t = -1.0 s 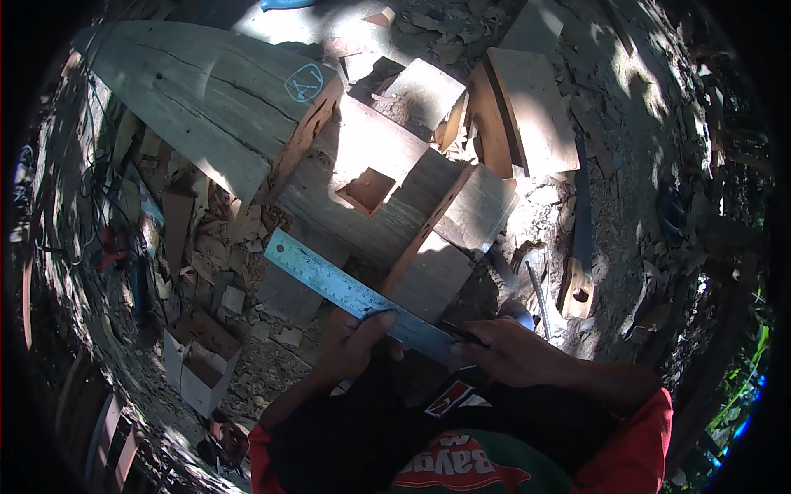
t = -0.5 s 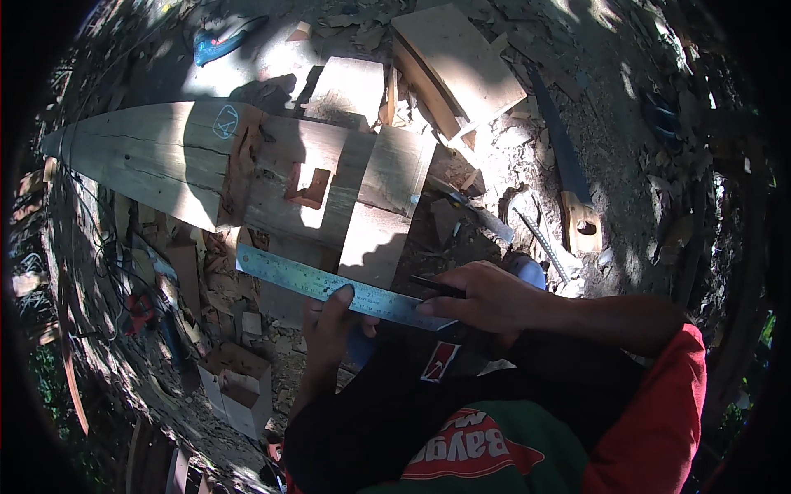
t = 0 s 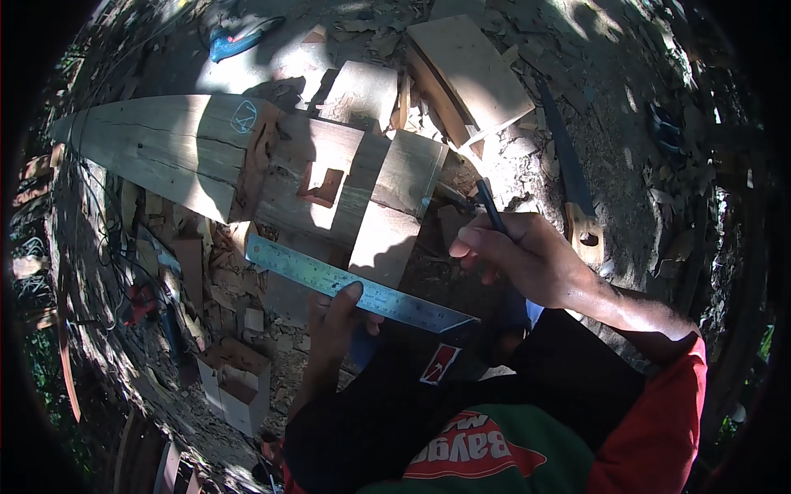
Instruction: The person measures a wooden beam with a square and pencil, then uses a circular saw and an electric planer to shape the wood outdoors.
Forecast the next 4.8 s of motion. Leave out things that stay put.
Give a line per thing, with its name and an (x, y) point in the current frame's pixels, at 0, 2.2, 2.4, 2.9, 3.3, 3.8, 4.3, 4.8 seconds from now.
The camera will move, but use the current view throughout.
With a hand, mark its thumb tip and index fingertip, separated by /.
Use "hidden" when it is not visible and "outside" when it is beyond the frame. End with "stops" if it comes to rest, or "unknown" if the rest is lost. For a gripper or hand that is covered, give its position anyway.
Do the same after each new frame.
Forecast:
metal try square: (365, 295) (285, 337) (279, 344) stops
orange circular saw: (276, 463) (276, 463) (276, 463) (276, 463) (276, 463) (276, 463) (271, 461) outside
left hand: (354, 283)/(372, 296) (312, 355)/(313, 353) (359, 395)/(362, 389) outside outside outside outside outside

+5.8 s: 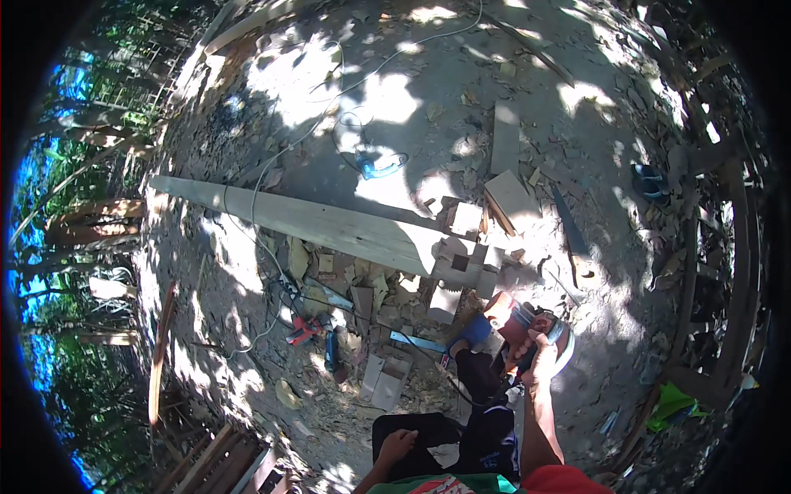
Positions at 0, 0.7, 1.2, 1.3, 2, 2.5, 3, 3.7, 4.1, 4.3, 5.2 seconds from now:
orange circular saw: (529, 331) (575, 327) (496, 282) (466, 254) (446, 249) (466, 279) (474, 272) (469, 261) stops
left hand: (417, 431)/(415, 436) (387, 309)/(379, 309) (411, 148)/(417, 149) (380, 180)/(399, 185) (312, 207)/(313, 211) (492, 249)/(500, 246) (485, 281)/(499, 286) stops
right hand: (536, 334)/(533, 334) (548, 330)/(543, 331) (471, 305)/(468, 299) (441, 282)/(441, 279) (419, 246)/(416, 246) (441, 243)/(449, 257) (442, 258)/(444, 267) (436, 264)/(439, 276) (438, 262)/(441, 277) (444, 263)/(446, 271) (445, 263)/(447, 272)

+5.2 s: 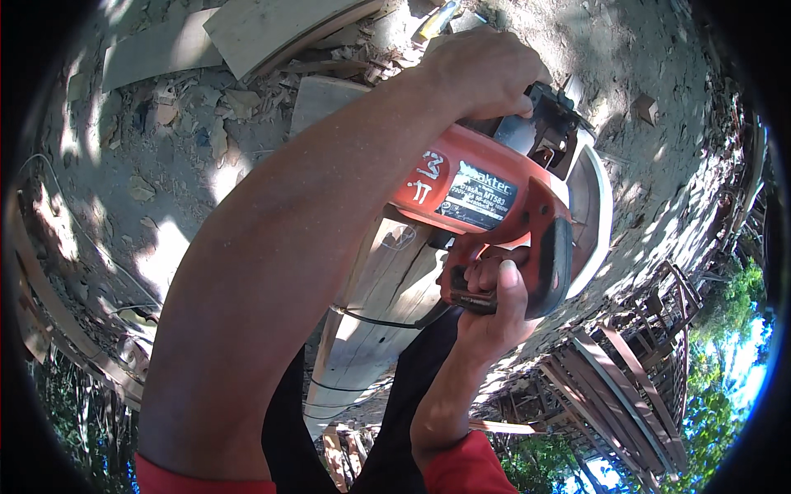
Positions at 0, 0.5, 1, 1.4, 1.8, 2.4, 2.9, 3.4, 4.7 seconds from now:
orange circular saw: (509, 198) (509, 197) (512, 194) (517, 189) (520, 184) (522, 173) (527, 166) (534, 153) (561, 115)
left hand: (525, 106)/(539, 77) (526, 106)/(539, 78) (528, 104)/(541, 76) (527, 99)/(542, 71) (534, 95)/(548, 67) (537, 91)/(554, 64) (544, 87)/(559, 59) (513, 11)/(473, 39) outside/(450, 43)
right hand: (506, 267)/(517, 243) (505, 269)/(517, 244) (507, 265)/(518, 242) (510, 258)/(522, 238) (523, 251)/(533, 228) (512, 245)/(539, 214) (521, 236)/(536, 215) (527, 230)/(542, 207) (567, 177)/(577, 152)

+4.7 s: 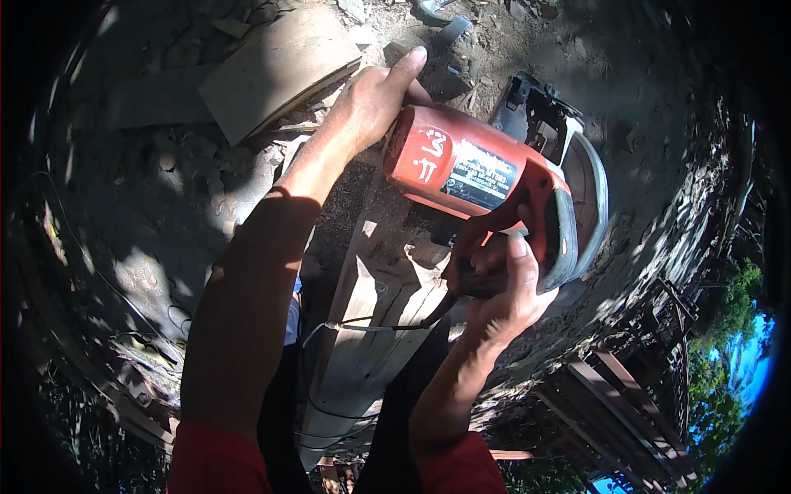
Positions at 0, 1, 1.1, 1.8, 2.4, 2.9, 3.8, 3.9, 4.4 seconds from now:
orange circular saw: (507, 183) (622, 245) (629, 259) (619, 355) (579, 306) stops
left hand: (424, 57)/(418, 106) (396, 79)/(397, 105) (395, 83)/(392, 107) (418, 156)/(376, 97) (414, 158)/(354, 91) (424, 222)/(372, 141) (686, 108)/(657, 96) (687, 82)/(658, 71) (716, 112)/(691, 141)
right hand: (513, 238)/(529, 210) (619, 290)/(617, 273) (625, 308)/(622, 285) (592, 358)/(588, 350) (552, 310)/(555, 306) (553, 332)/(553, 326) (665, 365)/(646, 365) (673, 364)/(656, 365) (686, 292)/(682, 283)

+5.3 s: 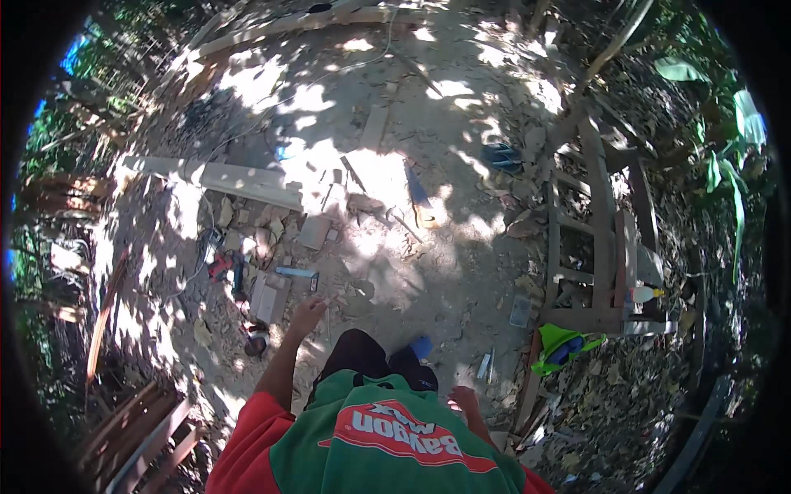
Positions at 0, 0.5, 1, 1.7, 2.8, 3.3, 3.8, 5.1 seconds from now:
left hand: (325, 303)/(325, 301) (311, 421)/(313, 422) (224, 280)/(231, 281) (303, 345)/(302, 346) (259, 352)/(263, 356) (289, 351)/(288, 354) (303, 384)/(303, 389) (287, 305)/(302, 324)
right hand: (453, 389)/(451, 389) (476, 303)/(475, 313) (364, 343)/(387, 347) (326, 284)/(335, 280) (372, 307)/(381, 312) (343, 316)/(365, 306) (350, 309)/(359, 308) (208, 280)/(208, 272)

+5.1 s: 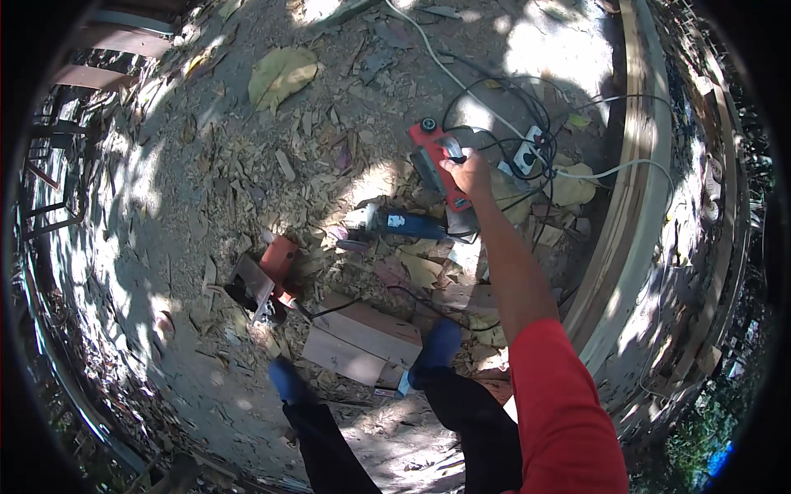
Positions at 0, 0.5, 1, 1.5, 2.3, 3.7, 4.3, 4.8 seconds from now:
red electric planer: (441, 164) (405, 123) outside outside outside (491, 475) (513, 479) (475, 473)
left hand: outside (321, 488)/(304, 487) (293, 423)/(297, 411) (402, 451)/(425, 461) (572, 390)/(587, 370) (563, 386)/(577, 366) stops
right hand: (439, 163)/(459, 157) (398, 216)/(402, 195) outside outside outside (470, 476)/(470, 475) (495, 477)/(493, 476) (454, 478)/(453, 477)

